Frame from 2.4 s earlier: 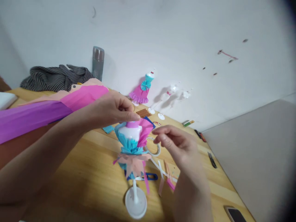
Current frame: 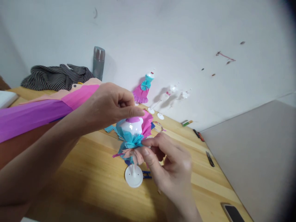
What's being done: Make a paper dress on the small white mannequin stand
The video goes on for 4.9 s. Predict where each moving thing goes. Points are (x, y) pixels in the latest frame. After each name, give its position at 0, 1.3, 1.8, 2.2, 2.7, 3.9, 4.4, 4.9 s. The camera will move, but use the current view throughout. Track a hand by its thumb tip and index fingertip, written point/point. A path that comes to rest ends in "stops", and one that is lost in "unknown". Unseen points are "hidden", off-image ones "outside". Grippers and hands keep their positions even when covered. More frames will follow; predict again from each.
right hand: (143, 148)/(140, 152) (143, 146)/(141, 153) (161, 144)/(157, 145) (144, 147)/(143, 153) (146, 140)/(145, 147) (140, 150)/(139, 153) (137, 150)/(140, 158) (138, 147)/(142, 159)

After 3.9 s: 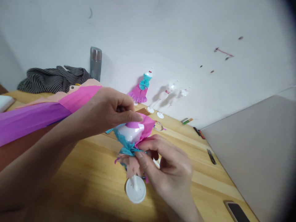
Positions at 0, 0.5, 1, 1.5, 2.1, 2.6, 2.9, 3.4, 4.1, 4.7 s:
small white mannequin stand with blue, pink and peach paper dress: (133, 146) (132, 145) (131, 145) (131, 144) (127, 149) (128, 165) (129, 153) (134, 154) (136, 154) (133, 135)
left hand: (139, 115)/(124, 122) (139, 114)/(123, 121) (140, 115)/(123, 121) (140, 115)/(126, 123) (138, 118)/(124, 126) (144, 134)/(126, 139) (139, 124)/(129, 132) (150, 126)/(131, 133) (151, 126)/(136, 131) (157, 101)/(156, 100)
right hand: (139, 152)/(137, 155) (136, 151)/(139, 159) (137, 149)/(141, 160) (138, 147)/(142, 158) (152, 151)/(158, 134) (169, 154)/(176, 139) (154, 144)/(148, 133) (155, 145)/(151, 143) (162, 130)/(158, 129) (123, 153)/(113, 140)

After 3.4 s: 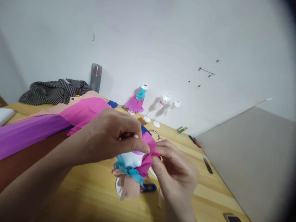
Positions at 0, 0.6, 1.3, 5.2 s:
small white mannequin stand with blue, pink and peach paper dress: (132, 166) (134, 166) (131, 147) (135, 140)
left hand: (145, 141)/(129, 147) (146, 141)/(133, 145) (151, 119)/(150, 117) (131, 136)/(136, 131)
right hand: (150, 157)/(147, 155) (156, 143)/(153, 141) (121, 165)/(112, 152) (121, 161)/(119, 161)

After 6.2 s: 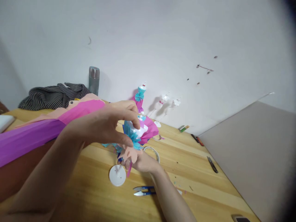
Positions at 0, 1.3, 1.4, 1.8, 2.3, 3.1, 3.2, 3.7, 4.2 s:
small white mannequin stand with blue, pink and peach paper dress: (134, 141) (138, 140) (139, 140) (140, 145) (142, 145) (147, 145) (147, 145) (147, 147) (148, 149)
right hand: (121, 164)/(121, 166) (126, 161)/(120, 159) (127, 160)/(121, 158) (132, 161)/(123, 156) (148, 156)/(143, 155) (154, 151)/(160, 157) (155, 151)/(161, 155) (156, 151)/(160, 158) (156, 149)/(163, 164)

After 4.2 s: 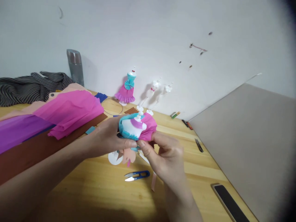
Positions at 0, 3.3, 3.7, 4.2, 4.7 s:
small white mannequin stand with blue, pink and peach paper dress: (131, 139) (125, 135) (129, 136) (130, 138) (128, 135)
left hand: (139, 143)/(132, 136) (132, 139)/(130, 141) (137, 141)/(135, 133) (137, 144)/(135, 136) (137, 141)/(132, 135)
right hand: (140, 139)/(146, 154) (159, 140)/(157, 127) (140, 135)/(141, 125) (154, 135)/(155, 123) (149, 145)/(151, 140)

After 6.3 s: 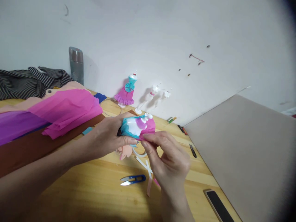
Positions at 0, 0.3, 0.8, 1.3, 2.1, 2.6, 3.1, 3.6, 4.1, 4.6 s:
small white mannequin stand with blue, pink and peach paper dress: (133, 135) (133, 135) (133, 136) (133, 136) (134, 136) (134, 137) (134, 138) (134, 138) (134, 139) (134, 141)
left hand: (141, 140)/(136, 132) (140, 140)/(134, 135) (137, 140)/(135, 133) (138, 141)/(137, 130) (138, 141)/(137, 129) (138, 142)/(140, 127) (138, 146)/(141, 127) (139, 145)/(141, 132) (139, 147)/(141, 134) (140, 151)/(140, 139)
right hand: (145, 140)/(141, 140) (144, 141)/(144, 146) (145, 142)/(144, 142) (146, 141)/(143, 143) (147, 140)/(149, 149) (147, 138)/(144, 139) (147, 139)/(151, 148) (148, 140)/(149, 133) (148, 140)/(152, 125) (147, 142)/(149, 148)

